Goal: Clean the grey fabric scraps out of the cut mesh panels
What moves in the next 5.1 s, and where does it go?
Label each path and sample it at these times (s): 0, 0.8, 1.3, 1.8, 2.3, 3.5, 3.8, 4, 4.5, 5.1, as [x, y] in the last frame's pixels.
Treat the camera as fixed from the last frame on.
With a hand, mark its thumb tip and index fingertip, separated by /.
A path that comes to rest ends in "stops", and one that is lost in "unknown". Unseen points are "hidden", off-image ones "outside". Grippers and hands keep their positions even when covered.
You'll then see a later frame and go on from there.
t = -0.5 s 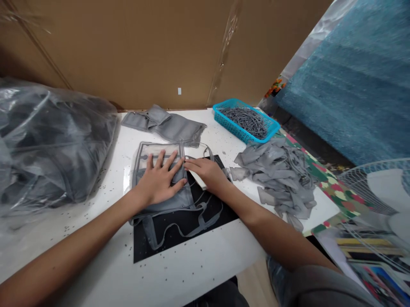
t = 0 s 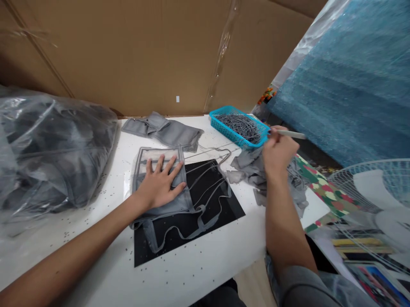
white pen-shaped craft tool: hidden [260, 90] [197, 158] [162, 197] [160, 212] [278, 171] [286, 180] [279, 183] [219, 192] [212, 196]
left hand: [184, 183]/[183, 162] [183, 183]/[183, 164] [158, 178]/[161, 154] [134, 220]/[149, 174] [134, 221]/[149, 174] [134, 223]/[149, 173] [132, 217]/[148, 172] [149, 202]/[161, 178] [191, 281]/[199, 295] [198, 260]/[193, 226]

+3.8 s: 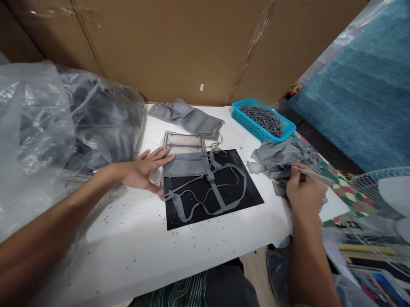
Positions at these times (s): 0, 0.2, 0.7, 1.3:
white pen-shaped craft tool: [312, 174] [313, 172] [250, 176] [238, 181]
left hand: [164, 191]/[175, 155] [182, 179]/[190, 160] [223, 246]/[230, 257] [224, 233]/[217, 205]
right hand: [296, 169]/[291, 167] [272, 163]/[264, 161] [223, 182]/[217, 181] [220, 188]/[214, 191]

